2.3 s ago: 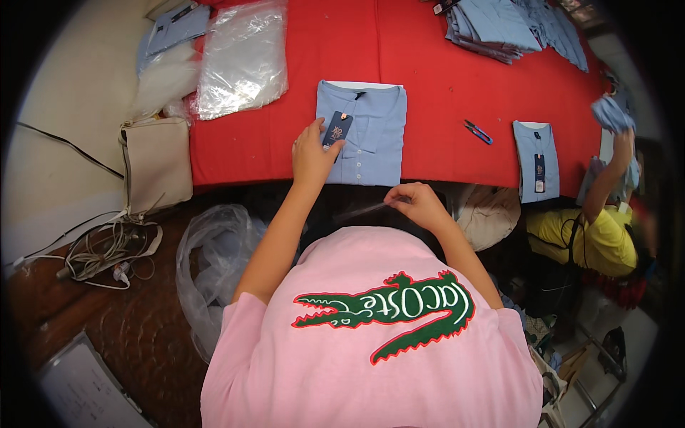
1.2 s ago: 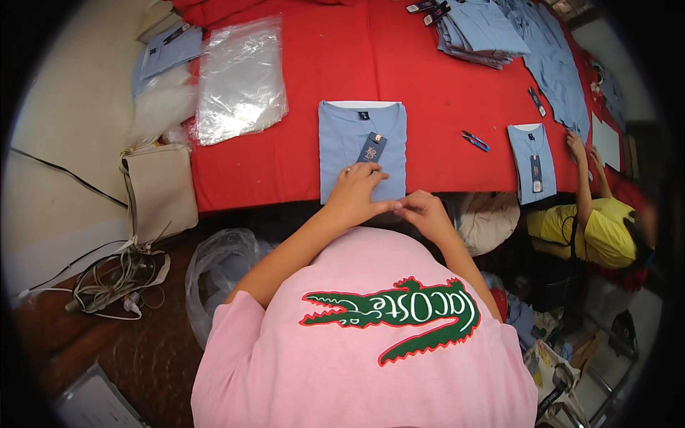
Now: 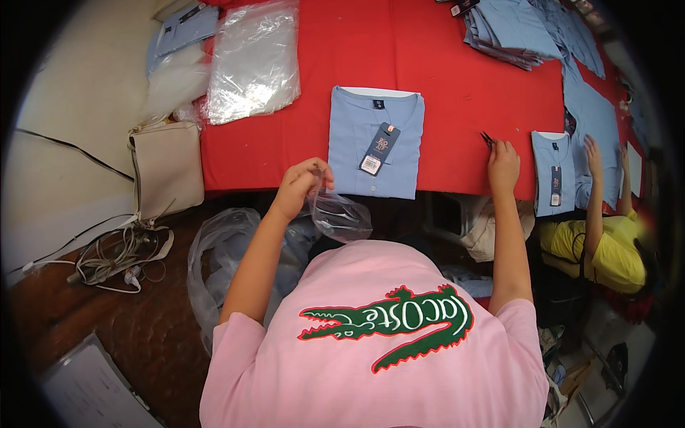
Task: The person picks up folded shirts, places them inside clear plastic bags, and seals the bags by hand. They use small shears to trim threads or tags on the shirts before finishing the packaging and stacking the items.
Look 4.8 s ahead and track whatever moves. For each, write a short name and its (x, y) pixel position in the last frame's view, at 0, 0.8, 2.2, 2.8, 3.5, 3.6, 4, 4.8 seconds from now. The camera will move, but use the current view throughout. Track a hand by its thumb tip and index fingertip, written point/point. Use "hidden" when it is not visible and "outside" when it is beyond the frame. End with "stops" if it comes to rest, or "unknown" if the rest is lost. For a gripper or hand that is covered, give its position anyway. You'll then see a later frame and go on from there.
clear plastic bag: (338, 214) (293, 176) (290, 171) (295, 181) (300, 182) (303, 184) (319, 212) (386, 226)
small blue thread snips: (491, 143) (367, 124) (378, 145) (380, 139) (449, 128) (473, 136) (479, 158) (479, 158)
left hand: (322, 176)/(327, 179) (353, 132)/(350, 130) (363, 137)/(360, 130) (365, 141)/(362, 134) (358, 133)/(355, 121) (346, 135)/(343, 122) (320, 159)/(319, 144) (363, 205)/(358, 209)
right hand: (491, 145)/(495, 138) (370, 134)/(373, 127) (375, 150)/(381, 139) (378, 145)/(384, 137) (441, 128)/(447, 124) (467, 136)/(473, 133) (382, 194)/(385, 157) (434, 192)/(427, 205)

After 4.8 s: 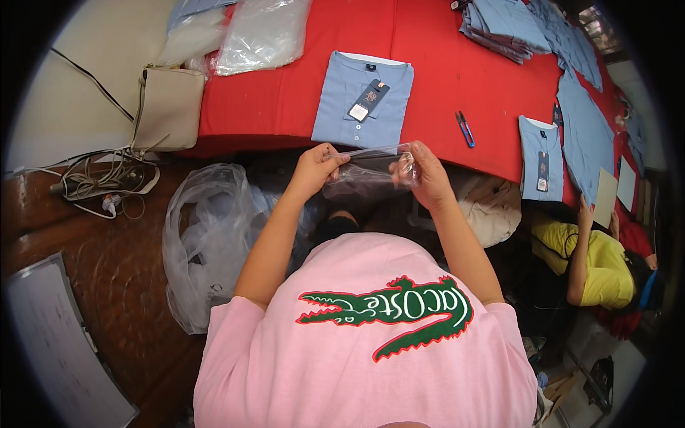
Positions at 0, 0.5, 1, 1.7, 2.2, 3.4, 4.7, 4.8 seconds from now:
folded light blue shirt with hang tag: (363, 101) (363, 101) (363, 101) (363, 101) (364, 108) (368, 120) (374, 60) (375, 24)
clear plastic bag: (366, 174) (370, 177) (354, 158) (364, 165) (362, 158) (366, 148) (375, 60) (379, 21)
left hand: (345, 154)/(340, 159) (343, 165)/(345, 177) (309, 135)/(304, 142) (322, 145)/(323, 148) (329, 119)/(325, 111) (336, 104)/(331, 102) (325, 3)/(320, 5) outside
right hand: (416, 142)/(408, 155) (407, 150)/(403, 152) (387, 124)/(387, 124) (399, 129)/(399, 130) (405, 119)/(404, 119) (363, 79)/(368, 67) (427, 12)/(432, 10) outside

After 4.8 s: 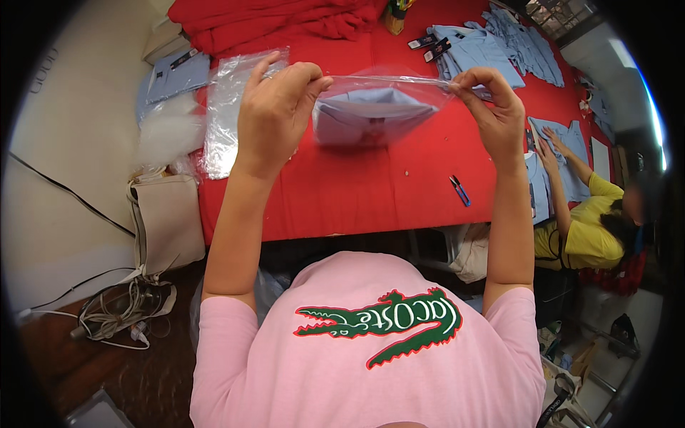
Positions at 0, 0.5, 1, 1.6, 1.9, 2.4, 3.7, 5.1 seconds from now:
folded light blue shirt with hang tag: (372, 116) (354, 126) (353, 121) (351, 121) (351, 121) (351, 121) (353, 123) (358, 137)
clear plastic bag: (375, 110) (357, 140) (358, 137) (354, 135) (353, 136) (354, 139) (359, 137) (366, 146)
left hand: (328, 88)/(317, 87) (327, 212)/(323, 204) (363, 164)/(377, 141) (336, 186)/(345, 168) (340, 190)/(345, 171) (340, 193)/(343, 171) (383, 198)/(386, 160) (343, 213)/(340, 209)
right hand: (452, 94)/(458, 89) (408, 228)/(408, 223) (367, 220)/(360, 202) (357, 200)/(356, 193) (353, 204)/(355, 199) (351, 205)/(351, 202) (401, 202)/(403, 197) (417, 188)/(415, 185)

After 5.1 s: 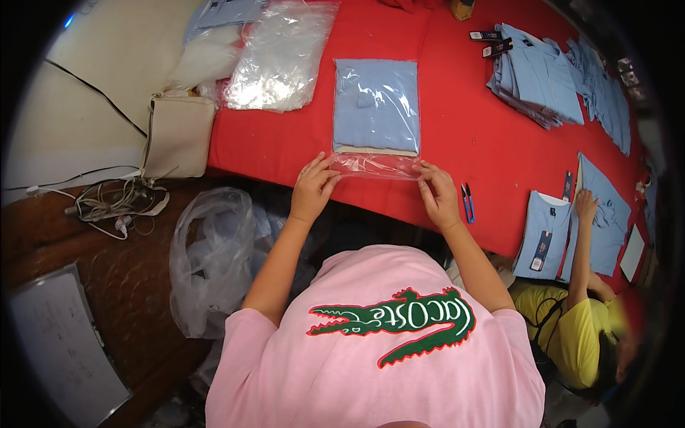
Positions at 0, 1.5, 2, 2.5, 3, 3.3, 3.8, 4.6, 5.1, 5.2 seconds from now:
clear plastic bag: (376, 116) (375, 104) (375, 106) (375, 106) (376, 99) stops
left hand: (336, 176)/(336, 171) (383, 109)/(389, 85) (343, 133)/(346, 123) (396, 107)/(405, 96) (359, 149)/(365, 137) (343, 116)/(344, 117) (358, 113)/(360, 101) (362, 120)/(362, 88) (377, 103)/(380, 75) (377, 105)/(380, 77)
right hand: (421, 179)/(420, 176) (387, 113)/(396, 91) (412, 137)/(420, 126) (408, 143)/(411, 142) (419, 148)/(419, 146) (422, 123)/(419, 126) (413, 118)/(428, 115) (384, 132)/(401, 108) (371, 108)/(389, 82) (371, 109)/(389, 83)

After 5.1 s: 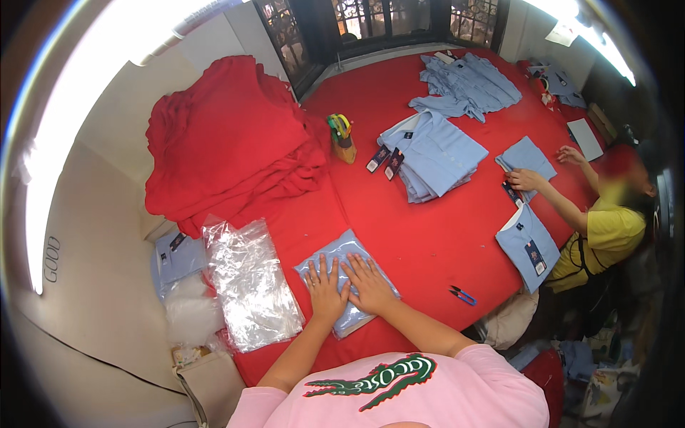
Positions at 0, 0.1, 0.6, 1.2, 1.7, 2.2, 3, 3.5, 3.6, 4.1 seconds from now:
folded light blue shirt with hang tag: (347, 281) (348, 282) (345, 280) (342, 282) (336, 337) (159, 273) (184, 267) stops
clear plastic bag: (347, 281) (348, 282) (345, 280) (342, 282) (336, 337) (159, 274) (184, 267) stops
clear plastic bag: (250, 281) (250, 281) (250, 281) (250, 281) (250, 281) (250, 281) (258, 276) (271, 272) (281, 253) (310, 207)
left hand: (349, 282)/(335, 259) (350, 283)/(336, 260) (340, 281)/(323, 261) (343, 308)/(341, 314) (319, 345)/(307, 317) (160, 287)/(162, 282) (243, 265)/(240, 256) (255, 277)/(234, 265) (253, 269)/(230, 260) (265, 262)/(241, 247)
right hand: (348, 290)/(345, 262) (349, 291)/(346, 263) (352, 295)/(348, 262) (380, 312)/(362, 288) (370, 329)/(368, 324) (331, 299)/(322, 281) (309, 304)/(278, 277) (275, 250)/(282, 248) (272, 225)/(280, 229) (337, 163)/(339, 168)

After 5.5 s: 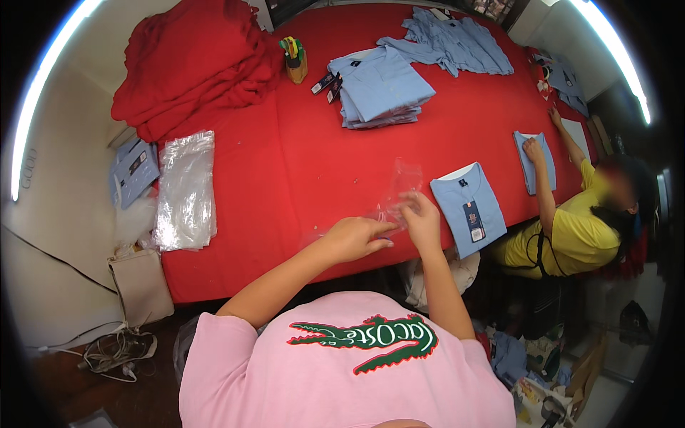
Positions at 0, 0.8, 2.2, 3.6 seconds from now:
small blue thread snips: (377, 234) (377, 234) (377, 234) (352, 214)
clear plastic bag: (385, 205) (443, 261) (375, 290) (352, 267)
folded light blue shirt with hang tag: (381, 82) (369, 76) (280, 256) (290, 253)
left hand: (379, 230)/(391, 214) (353, 99)/(345, 92) (256, 241)/(240, 216) (281, 217)/(277, 218)
right hand: (397, 208)/(399, 196) (481, 266)/(484, 261) (387, 312)/(386, 307) (353, 210)/(354, 212)

